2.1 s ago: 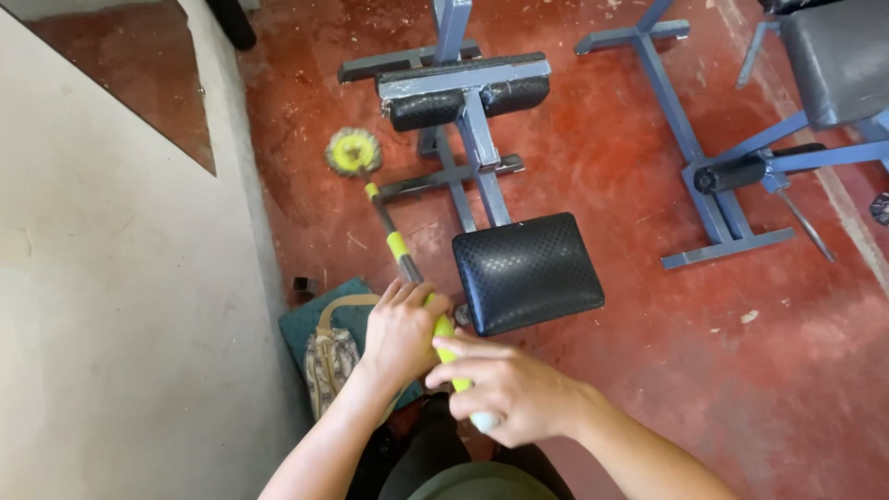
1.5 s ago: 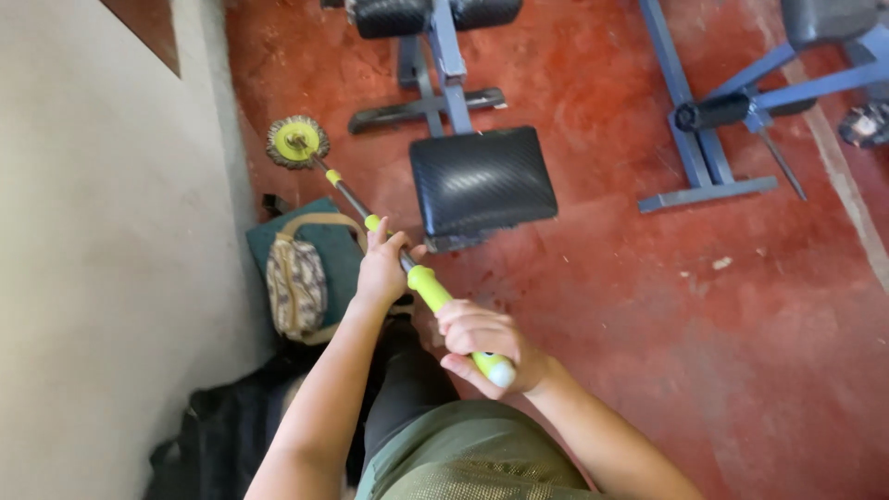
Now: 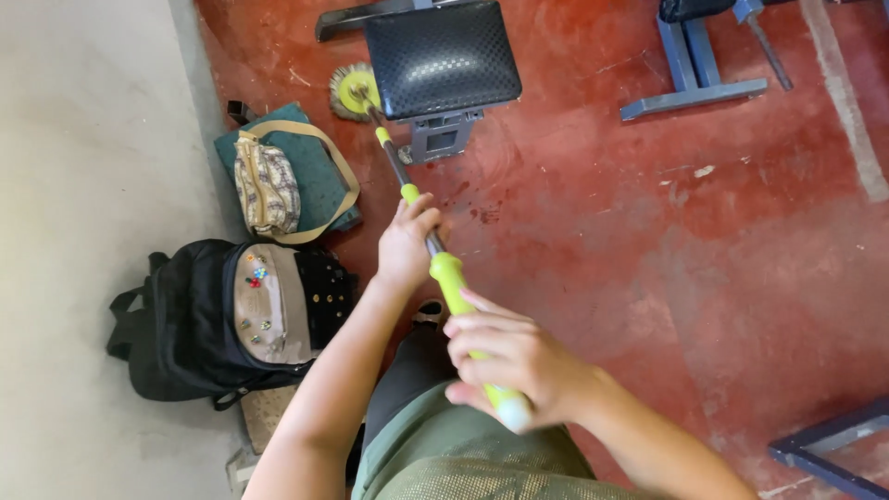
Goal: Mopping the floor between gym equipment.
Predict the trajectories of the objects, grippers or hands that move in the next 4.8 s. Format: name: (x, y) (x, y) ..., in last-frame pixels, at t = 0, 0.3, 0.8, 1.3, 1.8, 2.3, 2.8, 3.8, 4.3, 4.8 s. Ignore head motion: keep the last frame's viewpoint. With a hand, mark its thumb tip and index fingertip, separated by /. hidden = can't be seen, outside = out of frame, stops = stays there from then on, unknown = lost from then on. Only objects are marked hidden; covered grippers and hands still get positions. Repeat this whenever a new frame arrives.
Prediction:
lime-green spin mop: (410, 193) (439, 246) (577, 302) (806, 330) (686, 207) (846, 162) outside (818, 164) outside outside
left hand: (446, 229)/(437, 226) (488, 286)/(479, 284) (619, 339)/(593, 342) (806, 377)/(785, 376) (641, 251)/(636, 248) (797, 248)/(837, 224) outside (743, 213)/(739, 201) outside outside
right hand: (452, 392)/(471, 383) outside outside outside (810, 364)/(820, 362) outside outside outside outside outside

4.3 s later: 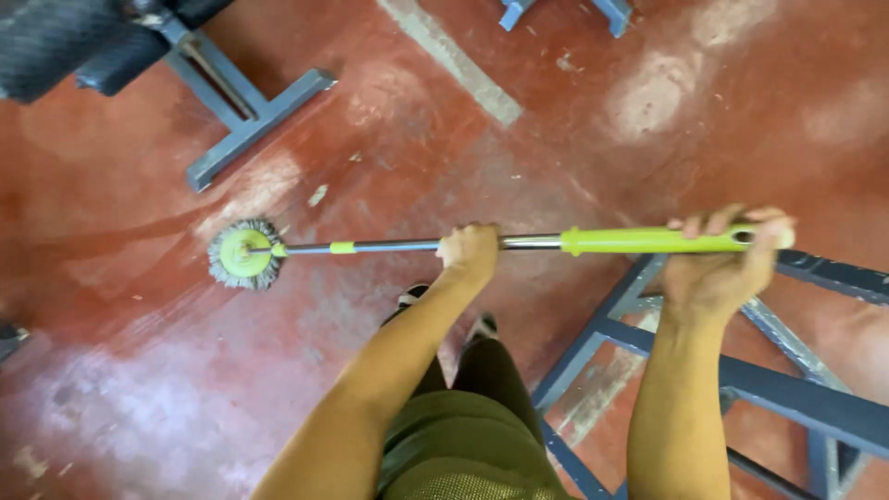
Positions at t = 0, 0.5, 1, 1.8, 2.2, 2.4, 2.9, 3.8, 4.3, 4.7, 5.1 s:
lime-green spin mop: (435, 246) (358, 252) outside outside outside outside outside outside outside outside outside
left hand: (490, 241)/(489, 242) (416, 227)/(415, 234) (180, 456)/(159, 446) (101, 463)/outside (72, 336)/(32, 341) (44, 369)/(12, 372) outside (56, 455)/outside outside outside outside
right hand: (780, 221)/(756, 220) (660, 117)/(632, 145) outside outside outside/(10, 316) outside outside (44, 497)/outside outside outside outside

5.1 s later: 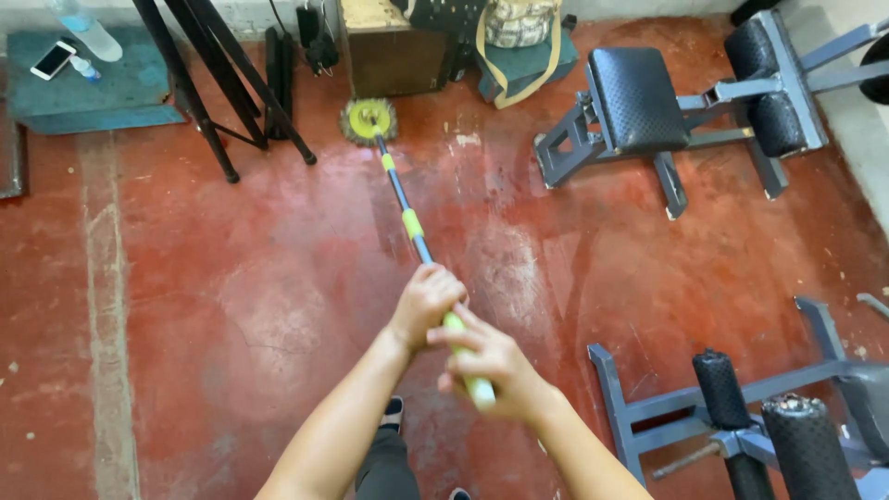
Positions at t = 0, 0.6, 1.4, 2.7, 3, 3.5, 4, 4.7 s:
lime-green spin mop: (413, 222) (338, 173) (387, 271) (361, 419) (292, 319) (264, 304) (188, 446) (72, 238)
left hand: (469, 294)/(460, 301) (397, 246)/(385, 248) (435, 344)/(434, 335) (437, 465)/(428, 466) (371, 369)/(358, 371) (351, 368)/(345, 356) (317, 482)/(308, 487) (189, 293)/(174, 300)
right hand: (434, 381)/(449, 374) (356, 302)/(372, 297) (431, 405)/(423, 402) outside (336, 473)/(345, 462) (309, 473)/(323, 458) outside (111, 388)/(130, 371)

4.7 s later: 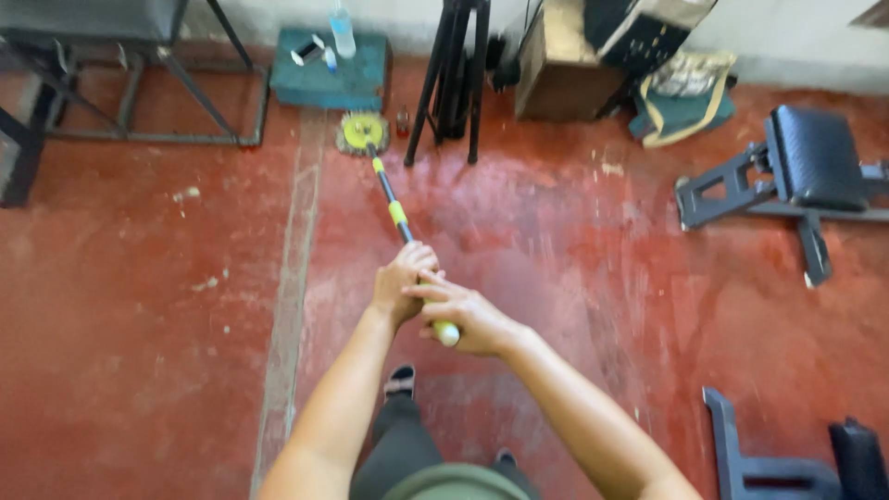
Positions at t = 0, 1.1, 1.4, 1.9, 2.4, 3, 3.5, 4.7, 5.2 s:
lime-green spin mop: (397, 212) (328, 260) (315, 229) (371, 276) (646, 424) (727, 487) (476, 449) outside outside
left hand: (441, 274)/(430, 278) (396, 329)/(386, 331) (368, 289)/(358, 285) (415, 309)/(406, 291) (666, 459)/(654, 455) outside (521, 456)/(503, 450) outside outside
right hand: (419, 336)/(429, 327) (366, 432)/(375, 415) (352, 353)/(349, 344) (430, 432)/(443, 430) outside outside outside outside outside

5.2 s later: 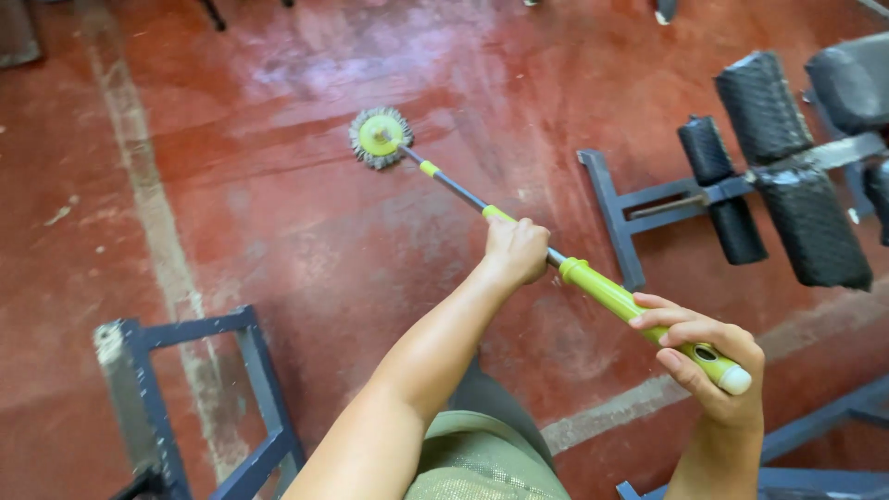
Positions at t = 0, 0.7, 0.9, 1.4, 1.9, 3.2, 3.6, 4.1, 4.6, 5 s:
lime-green spin mop: (495, 214) (209, 281) (309, 282) (624, 348) (535, 372) (621, 445) (608, 456) (307, 495) outside outside
left hand: (538, 251)/(534, 252) (273, 286)/(267, 288) (364, 288)/(354, 288) (624, 365)/(621, 359) (565, 382)/(562, 376) (631, 450)/(631, 443) (613, 458)/(616, 448) (367, 458)/(359, 449) (430, 469)/(419, 464) outside
right hand: (661, 363)/(663, 348) (278, 379)/(292, 371) (404, 386)/(409, 381) outside outside outside outside outside outside outside

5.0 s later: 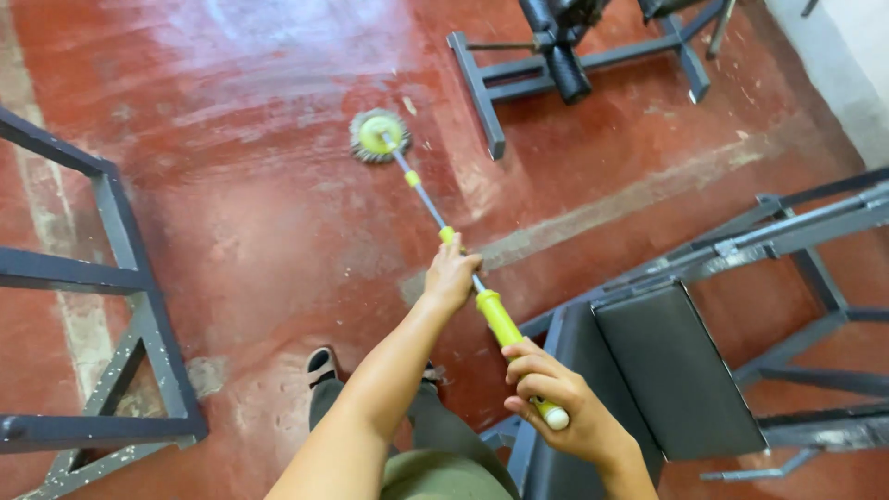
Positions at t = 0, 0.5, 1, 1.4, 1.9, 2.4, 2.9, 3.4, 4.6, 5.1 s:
lime-green spin mop: (447, 235) (445, 249) (222, 346) (290, 348) (483, 340) (383, 406) outside (365, 486) outside outside
left hand: (477, 275)/(478, 271) (462, 283)/(465, 281) (304, 353)/(291, 343) (362, 350)/(357, 339) (496, 363)/(502, 355) (427, 410)/(420, 402) (274, 463)/(262, 458) (415, 448)/(414, 440) outside outside
right hand: (506, 406)/(519, 403) (481, 444)/(497, 439) outside outside outside outside outside outside outside outside

